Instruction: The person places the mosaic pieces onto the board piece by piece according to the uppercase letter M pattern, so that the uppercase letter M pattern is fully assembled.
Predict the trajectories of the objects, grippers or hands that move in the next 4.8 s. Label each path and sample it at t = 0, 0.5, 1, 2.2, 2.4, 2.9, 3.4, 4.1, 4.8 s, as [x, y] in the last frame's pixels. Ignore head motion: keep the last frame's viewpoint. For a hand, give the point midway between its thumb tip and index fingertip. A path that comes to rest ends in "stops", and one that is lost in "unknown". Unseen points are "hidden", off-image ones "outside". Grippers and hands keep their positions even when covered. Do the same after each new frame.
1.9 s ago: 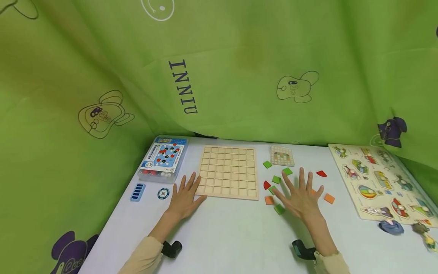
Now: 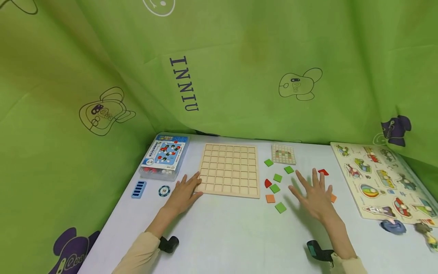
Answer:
red quarter-circle tile: [324, 172] [324, 172] hidden [312, 172] [310, 173] [308, 174] [304, 170] [253, 157] [219, 157]
right hand: [295, 180] [314, 175] [316, 168] [317, 171] [315, 172] [310, 173] [309, 169] [255, 156] [219, 157]

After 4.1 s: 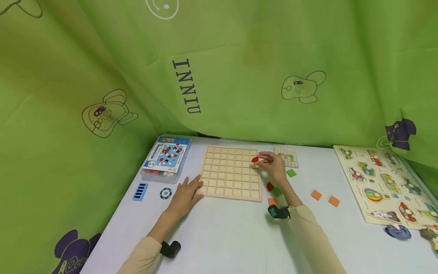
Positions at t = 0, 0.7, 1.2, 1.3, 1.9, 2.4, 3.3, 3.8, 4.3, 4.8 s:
red quarter-circle tile: [255, 160] [221, 160] [217, 161] stops
green square tile: [283, 211] [283, 211] [283, 211] [283, 211] [283, 211] [283, 211] [283, 211] [283, 210] [275, 189] [246, 171]
right hand: [257, 159] [221, 159] [217, 158] [216, 158] [214, 159] [226, 159] [286, 206] [286, 210] [278, 190] [248, 171]

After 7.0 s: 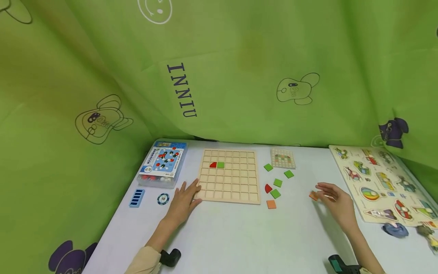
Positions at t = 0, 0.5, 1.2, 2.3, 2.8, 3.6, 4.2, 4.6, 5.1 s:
orange square tile: [331, 202] [331, 201] [310, 191] [231, 166] stops
right hand: [318, 190] [335, 202] [315, 192] [232, 165] [232, 164] [285, 187] [293, 177] [297, 176] [288, 174]

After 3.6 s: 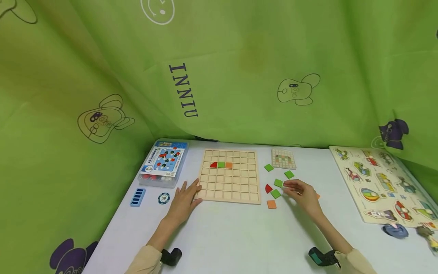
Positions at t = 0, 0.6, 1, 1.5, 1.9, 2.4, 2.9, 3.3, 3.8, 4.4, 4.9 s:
green square tile: [289, 174] [289, 174] [291, 174] [282, 174] [259, 169] [242, 165] [236, 165] stops
right hand: [285, 187] [294, 177] [297, 176] [288, 174] [264, 171] [245, 164] [240, 164] [253, 165] [274, 182] [267, 180] [269, 177]

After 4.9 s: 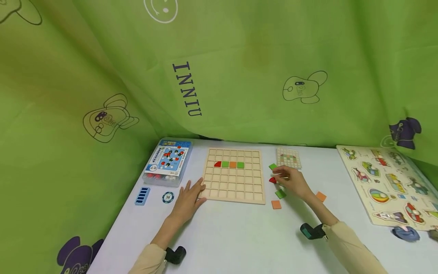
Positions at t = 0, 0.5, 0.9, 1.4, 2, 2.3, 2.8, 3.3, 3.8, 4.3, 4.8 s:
red quarter-circle tile: [272, 180] [270, 177] [266, 175] [265, 171] [248, 166] stops
right hand: [274, 177] [272, 178] [269, 178] [268, 173] [250, 167] [249, 166] [248, 165] [246, 165] [249, 166] [255, 166] [289, 182]

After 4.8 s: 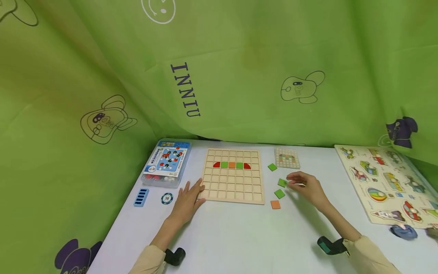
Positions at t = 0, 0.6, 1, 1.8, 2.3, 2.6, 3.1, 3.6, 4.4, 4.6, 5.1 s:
green square tile: [282, 183] [282, 182] [281, 177] [241, 170] [224, 170] [221, 171] [217, 171] stops
right hand: [288, 182] [287, 184] [287, 178] [245, 171] [227, 169] [223, 170] [220, 169] [222, 170] [286, 190] [300, 196] [325, 200]

